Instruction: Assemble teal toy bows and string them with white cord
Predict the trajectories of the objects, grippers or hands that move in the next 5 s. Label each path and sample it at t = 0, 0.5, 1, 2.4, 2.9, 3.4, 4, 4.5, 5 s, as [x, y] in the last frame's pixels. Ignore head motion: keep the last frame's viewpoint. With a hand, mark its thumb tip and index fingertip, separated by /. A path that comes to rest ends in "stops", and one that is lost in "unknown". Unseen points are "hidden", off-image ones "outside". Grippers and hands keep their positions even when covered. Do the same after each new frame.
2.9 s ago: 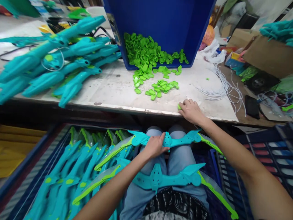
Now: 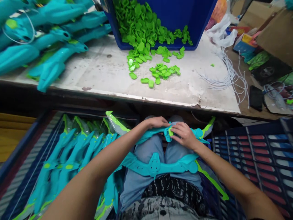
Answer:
teal toy bow with green tips: [155, 166] [155, 166] [155, 166] [171, 164] [172, 158] [173, 155] [172, 159] [166, 157] [167, 157]
small green plastic cap: [171, 131] [167, 134] [168, 139] [166, 127] stops
small green plastic cap: hidden hidden hidden [188, 131] [174, 159] [174, 156] hidden hidden hidden
small green plastic cap: [145, 81] [145, 81] [145, 81] [145, 81] [145, 81] [145, 81] [145, 81] [155, 83] [179, 97]
left hand: [174, 127]/[167, 129] [171, 132]/[165, 130] [170, 135]/[167, 131] [170, 167]/[169, 159] [177, 147]/[171, 156] [176, 160]/[170, 156] [166, 164]/[173, 155] [167, 158]/[165, 142] [170, 154]/[169, 148]
right hand: [170, 135]/[168, 130] [167, 136]/[168, 128] [167, 137]/[169, 126] [185, 135]/[184, 130] [175, 165]/[171, 160] [172, 161]/[173, 148] [168, 110]/[165, 107] [156, 85]/[153, 82] [180, 99]/[177, 96]

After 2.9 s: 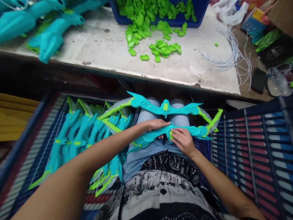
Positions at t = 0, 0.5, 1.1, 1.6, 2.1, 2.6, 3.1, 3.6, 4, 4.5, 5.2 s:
teal toy bow with green tips: [166, 108] [166, 108] [166, 108] [166, 108] [166, 108] [166, 108] [166, 108] [166, 108] [166, 108] [156, 114] [154, 113]
teal toy bow with green tips: [169, 133] [170, 131] [169, 134] [164, 133] [165, 133] [165, 132] [164, 132] [164, 134] [160, 137] stops
small green plastic cap: [166, 106] [166, 106] [166, 106] [166, 106] [166, 106] [166, 106] [166, 106] [166, 106] [166, 106] [157, 112] [154, 112]
small green plastic cap: [145, 57] [145, 57] [145, 57] [154, 59] [179, 75] [166, 132] [165, 134] [164, 135] [159, 135] stops
white cord: hidden hidden hidden hidden hidden hidden hidden hidden hidden [219, 71] [230, 119]
white cord: hidden hidden hidden hidden hidden hidden hidden hidden hidden [221, 70] [232, 119]
left hand: [174, 123]/[169, 133] [173, 135]/[168, 133] [164, 139]/[171, 132] [165, 134]/[164, 122] [168, 131]/[168, 127] [170, 126]/[168, 128] [168, 131]/[168, 130] [167, 131]/[166, 128] [159, 118]/[158, 113] [155, 120]/[151, 115] [207, 148]/[204, 150]
right hand: [172, 140]/[169, 136] [170, 137]/[171, 126] [167, 85]/[164, 83] [156, 62]/[152, 59] [179, 77]/[177, 74] [166, 137]/[164, 134] [164, 136]/[165, 131] [162, 137]/[162, 125] [221, 73]/[217, 70] [222, 76]/[219, 77] [228, 145]/[226, 146]

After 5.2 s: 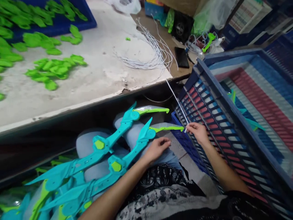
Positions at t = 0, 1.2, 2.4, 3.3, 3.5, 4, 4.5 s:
white cord: [177, 103] [173, 108] [154, 158] [149, 166] stops
white cord: [178, 101] [177, 104] [175, 102] [182, 96] [175, 96] [131, 129] [106, 150]
left hand: [171, 142]/[171, 144] [180, 131]/[180, 134] [108, 185]/[108, 174] [166, 118]/[167, 118] [170, 117]/[170, 118] [74, 149]/[69, 158] outside
right hand: [186, 126]/[187, 127] [184, 128]/[185, 129] [184, 131]/[187, 132] [170, 113]/[170, 116] [169, 114]/[168, 115] [168, 117]/[173, 103] [162, 114]/[161, 107]

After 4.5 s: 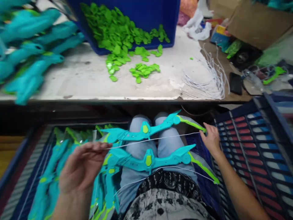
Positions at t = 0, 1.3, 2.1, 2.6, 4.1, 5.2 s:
teal toy bow with green tips: [146, 130] [150, 124] [148, 125] [147, 126] [122, 148] [111, 151]
white cord: [156, 139] [144, 132] [142, 132] [143, 134] [139, 134] [144, 137]
left hand: [93, 144]/[90, 150] [60, 126]/[66, 128] [50, 131]/[59, 127] [56, 129]/[64, 130] [59, 139]/[68, 135] [35, 142]/[44, 142]
right hand: [199, 128]/[201, 121] [141, 129]/[132, 123] [141, 130]/[132, 125] [142, 130]/[132, 124] [52, 100]/[57, 103] [44, 140]/[38, 143]

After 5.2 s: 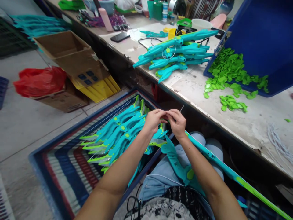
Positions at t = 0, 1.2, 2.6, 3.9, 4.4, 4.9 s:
teal toy bow with green tips: [189, 176] [189, 176] [196, 190] [189, 192] [191, 191] [192, 192]
white cord: [172, 180] [172, 180] [176, 191] [171, 184] [177, 187] [184, 189]
white cord: [204, 155] [197, 168] stops
left hand: [167, 112]/[166, 114] [155, 130]/[156, 128] [147, 133]/[146, 135] [148, 130]/[147, 126] [152, 129]/[151, 127] [153, 122]/[151, 122]
right hand: [169, 113]/[164, 112] [172, 124]/[169, 124] [158, 148]/[157, 141] [152, 128]/[152, 127] [163, 112]/[163, 114] [150, 132]/[149, 135]

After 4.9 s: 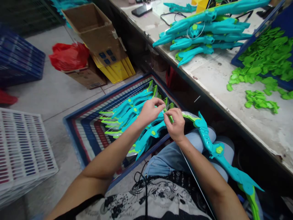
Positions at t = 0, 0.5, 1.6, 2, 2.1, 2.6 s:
teal toy bow with green tips: [218, 152] [218, 152] [218, 152] [222, 153] [222, 155] [219, 157]
teal toy bow with green tips: [200, 177] [199, 179] [200, 183] [199, 178] [199, 178] [208, 159]
small green plastic cap: [199, 163] [199, 163] [199, 163] [199, 163] [205, 177] hidden
white cord: [192, 172] [192, 171] [186, 175] [181, 176] [181, 176] [219, 141]
white cord: [202, 159] [202, 159] [202, 159] [202, 159] [210, 175] [229, 145]
left hand: [168, 106]/[166, 106] [170, 109]/[166, 110] [171, 115]/[170, 118] [163, 147]/[166, 144] [176, 164]/[183, 161] [199, 150]/[209, 141]
right hand: [165, 115]/[163, 117] [168, 108]/[164, 107] [171, 112]/[169, 116] [205, 142]/[210, 136] [210, 152]/[214, 143] [224, 163]/[215, 153]

